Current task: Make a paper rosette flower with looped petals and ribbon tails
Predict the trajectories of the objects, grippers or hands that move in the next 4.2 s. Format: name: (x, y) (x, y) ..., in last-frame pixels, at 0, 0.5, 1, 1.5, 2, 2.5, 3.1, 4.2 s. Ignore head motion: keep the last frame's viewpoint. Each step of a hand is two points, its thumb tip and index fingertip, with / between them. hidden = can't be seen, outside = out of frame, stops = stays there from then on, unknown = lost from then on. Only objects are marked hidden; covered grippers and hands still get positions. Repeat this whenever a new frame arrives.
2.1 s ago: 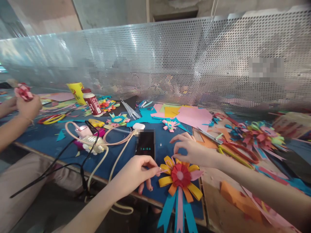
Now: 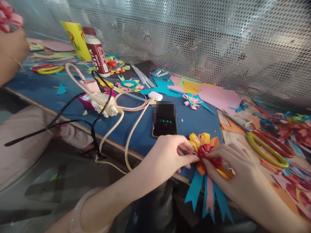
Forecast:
yellow and red paper rosette with blue ribbon tails: (205, 159) (206, 160) (207, 158) (210, 159) (212, 158) (212, 158) (213, 159) (208, 157)
small pink paper loop: (195, 154) (195, 155) (197, 153) (198, 153) (199, 151) (198, 151) (199, 151) (202, 150)
left hand: (204, 158)/(198, 156) (200, 159)/(199, 158) (201, 158)/(202, 156) (204, 158)/(199, 153) (198, 153)/(197, 151) (195, 152)/(195, 149) (197, 149)/(195, 150) (192, 151)/(195, 156)
right hand: (205, 160)/(207, 161) (206, 160)/(206, 159) (208, 161)/(207, 160) (209, 163)/(206, 159) (210, 162)/(208, 158) (209, 162)/(207, 159) (210, 162)/(209, 159) (208, 153)/(207, 160)

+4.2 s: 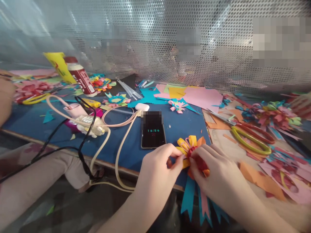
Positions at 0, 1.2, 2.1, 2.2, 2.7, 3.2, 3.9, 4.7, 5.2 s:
left hand: (178, 157)/(181, 162) (181, 157)/(182, 162) (180, 156)/(182, 161) (180, 156)/(182, 160) (180, 157)/(182, 161) (181, 158)/(183, 163) (182, 158)/(186, 162) (183, 158)/(185, 161) (179, 159)/(182, 156)
right hand: (193, 157)/(194, 163) (194, 159)/(195, 164) (194, 159)/(194, 162) (194, 158)/(194, 162) (194, 159)/(195, 163) (195, 160)/(196, 163) (195, 158)/(195, 163) (193, 158)/(194, 163) (203, 165)/(196, 162)

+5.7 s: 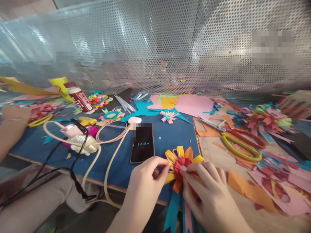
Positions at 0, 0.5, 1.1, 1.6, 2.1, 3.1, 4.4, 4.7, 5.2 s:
left hand: (164, 167)/(170, 168) (167, 163)/(171, 164) (160, 165)/(159, 171) (163, 166)/(165, 169) (164, 159)/(167, 162) (165, 165)/(169, 163) (161, 160)/(160, 160) (162, 171)/(159, 159) (164, 175)/(163, 159)
right hand: (188, 179)/(180, 175) (187, 181)/(179, 173) (189, 180)/(179, 173) (189, 180)/(179, 172) (188, 180)/(179, 171) (189, 180)/(179, 173) (190, 180)/(179, 173) (202, 175)/(192, 165) (200, 150)/(194, 141)

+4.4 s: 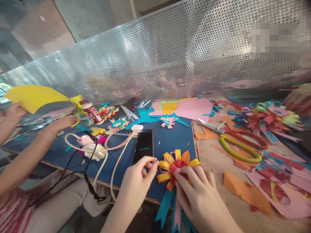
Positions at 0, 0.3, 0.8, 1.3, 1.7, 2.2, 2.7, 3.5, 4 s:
yellow and red paper rosette with blue ribbon tails: (178, 175) (179, 175) (179, 175) (183, 165) (186, 165) stops
small pink paper loop: (162, 168) (164, 169) (164, 169) (168, 157) hidden hidden hidden hidden hidden
left hand: (157, 163)/(158, 163) (158, 173)/(156, 163) (161, 177)/(159, 162) (163, 165)/(160, 155) (168, 146)/(170, 145) (173, 145)/(173, 149) (171, 144)/(172, 148) (181, 137)/(182, 137) (185, 140)/(185, 142)
right hand: (181, 181)/(174, 175) (193, 176)/(185, 167) (193, 153)/(190, 144) (191, 156)/(188, 139) (191, 154)/(190, 142) (193, 156)/(190, 143) (194, 155)/(191, 143) (192, 156)/(189, 145) (192, 157)/(189, 146)

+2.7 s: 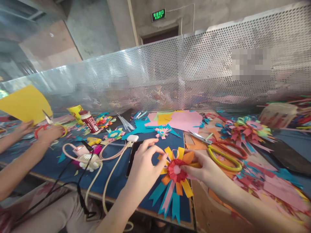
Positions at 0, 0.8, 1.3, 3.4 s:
left hand: (162, 154)/(163, 157) (170, 148)/(172, 148) (174, 150)/(174, 152) unknown
right hand: (180, 163)/(180, 153) (179, 165)/(179, 155) (180, 165)/(179, 156) (159, 165)/(149, 162)

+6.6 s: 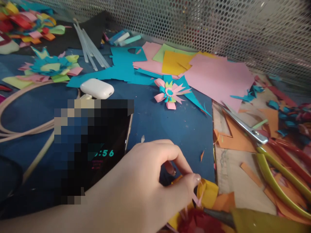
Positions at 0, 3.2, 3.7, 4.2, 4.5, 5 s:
yellow and red paper rosette with blue ribbon tails: (195, 217) (195, 217) (195, 217) (195, 217) (195, 217) (185, 225)

